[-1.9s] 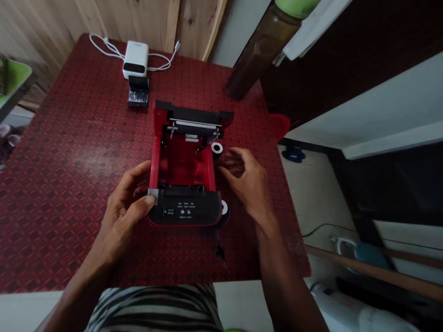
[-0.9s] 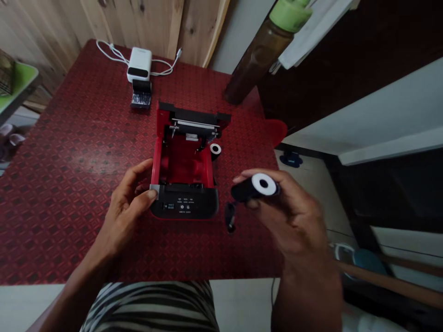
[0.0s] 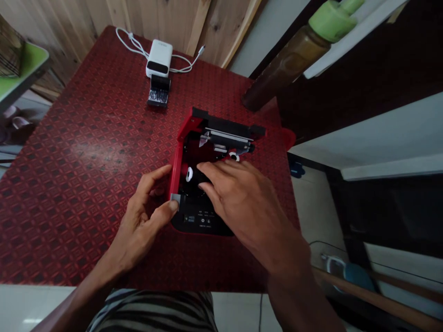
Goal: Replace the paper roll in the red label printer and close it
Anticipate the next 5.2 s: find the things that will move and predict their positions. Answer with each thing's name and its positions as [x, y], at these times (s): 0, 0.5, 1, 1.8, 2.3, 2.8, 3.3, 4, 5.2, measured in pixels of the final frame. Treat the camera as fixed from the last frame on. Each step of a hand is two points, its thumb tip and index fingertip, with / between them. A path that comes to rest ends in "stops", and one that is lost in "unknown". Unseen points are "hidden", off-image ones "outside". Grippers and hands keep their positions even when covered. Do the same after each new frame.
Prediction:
black paper roll with white core: [197, 176] [195, 174] [197, 177] [214, 180] hidden hidden hidden hidden [201, 174]
right hand: [206, 178]/[196, 179] [199, 176]/[188, 174] [202, 187]/[194, 201] [226, 200]/[213, 207] [217, 203]/[212, 206] [216, 205]/[211, 205] [216, 208]/[211, 207] [253, 212]/[259, 200] [211, 182]/[193, 184]

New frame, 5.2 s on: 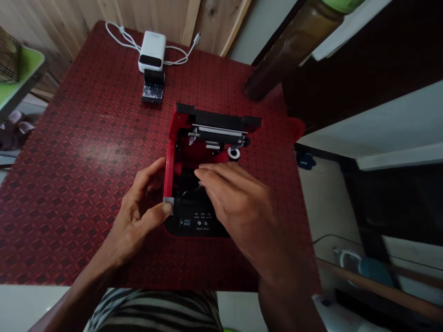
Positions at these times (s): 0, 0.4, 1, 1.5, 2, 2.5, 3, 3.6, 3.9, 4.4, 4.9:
black paper roll with white core: [192, 173] [189, 174] [192, 175] [294, 203] [246, 218] [242, 214] [242, 214] [242, 214] hidden hidden hidden
black paper roll with white core: [233, 155] [233, 155] [233, 155] [233, 155] [233, 155] [233, 155] [234, 155] [308, 191] [314, 219] [236, 187] [191, 175]
right hand: [206, 180]/[188, 183] [193, 179]/[183, 181] [200, 175]/[191, 178] [271, 208]/[289, 196] [235, 220]/[233, 211] [245, 222]/[240, 202] [223, 166]/[224, 149] [292, 191]/[280, 179] [300, 224]/[268, 201] [230, 193]/[223, 180] [210, 181]/[188, 177]

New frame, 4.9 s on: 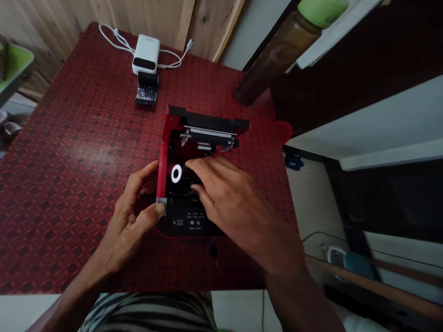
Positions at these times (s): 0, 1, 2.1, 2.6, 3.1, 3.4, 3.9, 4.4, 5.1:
black paper roll with white core: [184, 175] [183, 176] [186, 180] [196, 186] [195, 187] [190, 187] [184, 178] [184, 174] [186, 179]
left hand: [167, 197]/[162, 163] [167, 195]/[163, 163] [165, 196]/[162, 164] [178, 147]/[179, 129] [183, 136]/[193, 118] [182, 131]/[190, 120] [182, 137]/[188, 123] [181, 138]/[188, 120] [182, 141]/[186, 122]
right hand: [203, 181]/[182, 178] [197, 178]/[185, 183] [191, 199]/[177, 212] [209, 209]/[191, 208] [207, 228]/[181, 218] [198, 220]/[180, 214] [195, 179]/[186, 177] [191, 170]/[189, 176] [204, 188]/[185, 209]

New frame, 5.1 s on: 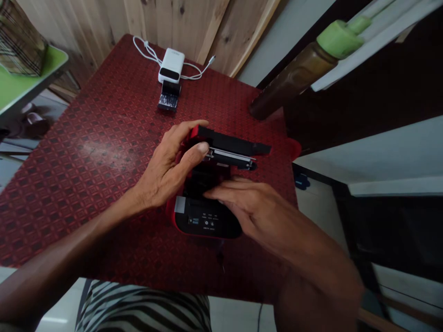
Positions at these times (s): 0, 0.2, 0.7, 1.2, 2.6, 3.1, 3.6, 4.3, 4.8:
red and black label printer: [214, 184] [213, 184] [213, 186] [211, 193] [213, 191] [211, 191] [211, 187] [212, 183] [212, 182]
black paper roll with white core: [204, 181] [203, 181] [206, 182] [202, 201] hidden hidden [205, 186] [198, 175] [202, 173]
left hand: [208, 145]/[210, 128] [208, 144]/[211, 128] [204, 138]/[214, 133] [207, 159]/[213, 151] [188, 191]/[187, 147] [191, 200]/[184, 159] [187, 197]/[184, 158] [182, 198]/[178, 160] [182, 197]/[177, 160]
right hand: [220, 192]/[199, 209] [215, 191]/[204, 209] [224, 201]/[208, 203] [221, 216]/[206, 213] [233, 222]/[234, 202] [252, 235]/[249, 226] [249, 222]/[248, 212] [199, 179]/[189, 180] [203, 178]/[195, 172]

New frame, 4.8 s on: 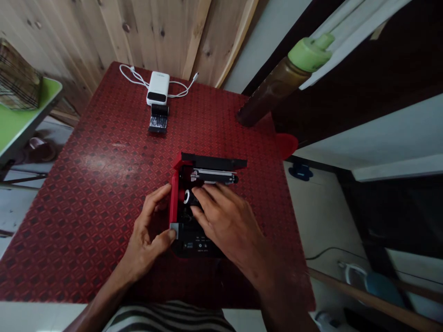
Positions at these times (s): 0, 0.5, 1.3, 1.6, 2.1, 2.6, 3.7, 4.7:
black paper roll with white core: [233, 234] [233, 234] [233, 234] [233, 234] [247, 231] [255, 230] [193, 199] [200, 204]
black paper roll with white core: [194, 197] [280, 196] [231, 179] stops
left hand: [176, 225]/[171, 187] [175, 223]/[170, 186] [179, 223]/[172, 183] [180, 222]/[174, 183] [180, 222]/[173, 182] [177, 225]/[172, 186] [178, 227]/[173, 189] [181, 171]/[189, 154]
right hand: [196, 200]/[189, 196] [264, 198]/[277, 189] [222, 187]/[229, 177] [237, 230]/[232, 215] [238, 234]/[236, 219] [235, 239]/[247, 219] [199, 199]/[184, 188] [213, 226]/[204, 235]

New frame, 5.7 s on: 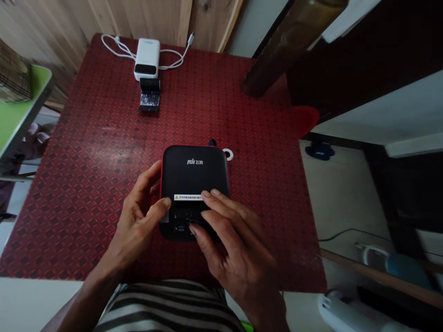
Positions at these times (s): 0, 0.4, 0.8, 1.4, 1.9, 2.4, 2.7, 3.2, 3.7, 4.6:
black paper roll with white core: hidden hidden hidden [193, 184] [185, 177] [188, 182] [270, 201] [233, 206] [233, 206] hidden
black paper roll with white core: [227, 155] [227, 155] [227, 155] [227, 155] [227, 155] [227, 155] [227, 155] [227, 155] [227, 155] [264, 210]
left hand: [173, 194]/[165, 162] [166, 208]/[161, 174] [168, 203]/[163, 172] [167, 204]/[164, 171] [165, 209]/[162, 173] stops
right hand: [197, 223]/[196, 216] [232, 227]/[237, 215] [230, 229]/[228, 211] [233, 224]/[229, 207] [185, 178]/[179, 182] [194, 180]/[184, 184] [256, 206]/[263, 189] [230, 212]/[227, 195] [256, 188]/[250, 177] [244, 225]/[245, 195]

